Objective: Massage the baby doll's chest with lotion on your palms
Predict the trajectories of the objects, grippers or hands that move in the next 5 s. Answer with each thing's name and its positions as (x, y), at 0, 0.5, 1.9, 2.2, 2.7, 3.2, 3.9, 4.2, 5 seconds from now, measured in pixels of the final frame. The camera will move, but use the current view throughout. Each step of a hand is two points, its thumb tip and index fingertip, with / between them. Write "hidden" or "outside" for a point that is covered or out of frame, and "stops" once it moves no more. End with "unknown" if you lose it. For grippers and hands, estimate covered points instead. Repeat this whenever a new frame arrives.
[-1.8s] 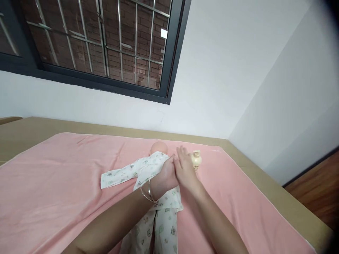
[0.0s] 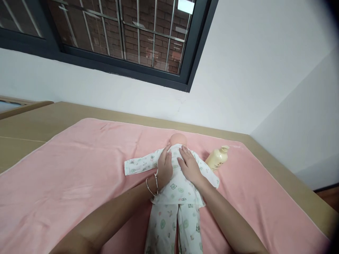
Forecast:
left hand: (171, 152)/(173, 146) (173, 153)/(174, 146) (175, 157)/(178, 149) (176, 158)/(173, 149) (173, 154)/(174, 148) (171, 155)/(171, 154) (175, 160)/(175, 151) (177, 164)/(180, 155) (174, 158)/(173, 150)
right hand: (179, 158)/(178, 149) (183, 159)/(179, 151) (183, 163)/(184, 152) (183, 159)/(182, 152) (176, 167)/(175, 155) (176, 169)/(176, 156) (185, 158)/(184, 150) (183, 165)/(180, 156) (178, 165)/(180, 155)

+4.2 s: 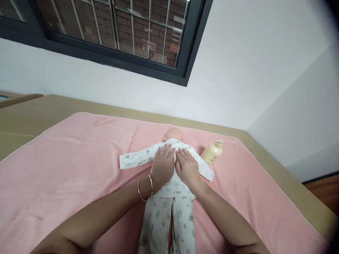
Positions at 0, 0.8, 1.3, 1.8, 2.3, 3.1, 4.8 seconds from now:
left hand: (172, 158)/(175, 149) (169, 152)/(169, 144) (169, 151)/(170, 143) (167, 153)/(172, 145) (168, 158)/(172, 147) (170, 155)/(170, 146) unknown
right hand: (178, 159)/(175, 150) (173, 159)/(175, 149) (170, 170)/(172, 156) (176, 166)/(176, 155) (178, 164)/(179, 152) (176, 157)/(179, 145) (175, 163)/(174, 150)

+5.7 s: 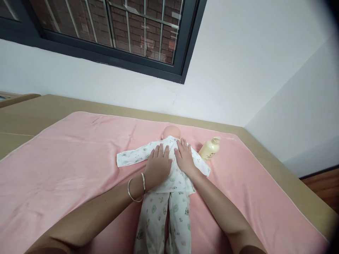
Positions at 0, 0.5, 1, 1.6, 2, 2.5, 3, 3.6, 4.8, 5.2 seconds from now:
left hand: (169, 159)/(167, 147) (166, 150)/(167, 142) (166, 152)/(165, 142) (168, 152)/(167, 143) (169, 156)/(171, 147) (167, 151)/(170, 142) (166, 152)/(169, 143) (165, 150)/(168, 143) (170, 154)/(170, 145) (170, 152)/(169, 142)
right hand: (175, 149)/(177, 141) (172, 155)/(172, 145) (175, 152)/(175, 143) (174, 153)/(176, 143) (173, 150)/(170, 142) (171, 160)/(172, 148) (171, 159)/(171, 148) (172, 160)/(173, 149) (178, 155)/(173, 155) (174, 152)/(174, 142)

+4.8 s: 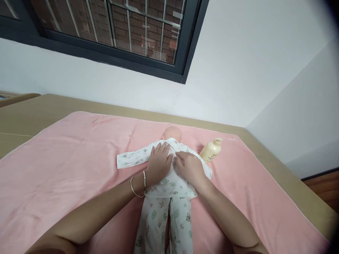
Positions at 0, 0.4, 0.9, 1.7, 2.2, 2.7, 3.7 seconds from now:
left hand: (171, 155)/(170, 146) (171, 154)/(170, 143) (165, 152)/(169, 145) (164, 152)/(167, 145) (166, 153)/(167, 145) (167, 157)/(166, 146) (199, 133)/(208, 135)
right hand: (179, 156)/(174, 157) (175, 153)/(174, 144) (177, 157)/(178, 143) (168, 163)/(167, 149) (173, 157)/(172, 145) (174, 156)/(171, 145) (215, 146)/(211, 142)

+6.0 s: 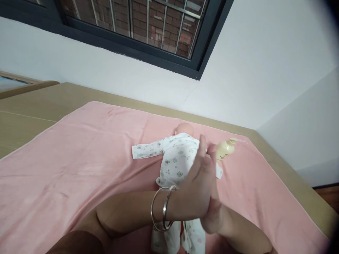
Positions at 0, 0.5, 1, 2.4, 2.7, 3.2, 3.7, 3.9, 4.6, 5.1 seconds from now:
left hand: (217, 156)/(209, 140) (233, 194)/(219, 154) (196, 143)/(205, 128) (184, 146)/(186, 138) (186, 146)/(187, 138) (189, 150)/(192, 140) (183, 145)/(185, 139) (184, 147)/(186, 142) (184, 146)/(183, 137) (187, 152)/(186, 141)
right hand: (211, 202)/(213, 156) (248, 185)/(226, 146) (194, 207)/(204, 156) (188, 155)/(185, 145) (187, 145)/(187, 137) (185, 149)/(183, 137) (185, 155)/(177, 150) (190, 148)/(186, 140) (190, 149)/(190, 140) (191, 143)/(188, 136)

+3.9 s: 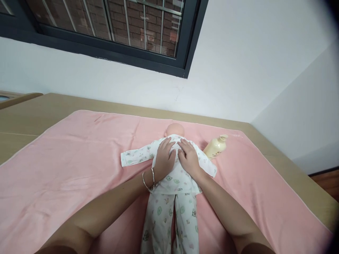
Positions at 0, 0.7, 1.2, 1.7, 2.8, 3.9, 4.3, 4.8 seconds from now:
left hand: (174, 150)/(176, 143) (174, 148)/(173, 139) (178, 154)/(176, 142) (171, 150)/(169, 141) (172, 150)/(170, 141) (172, 148)/(175, 141) (172, 149)/(174, 141) (172, 149)/(171, 140)

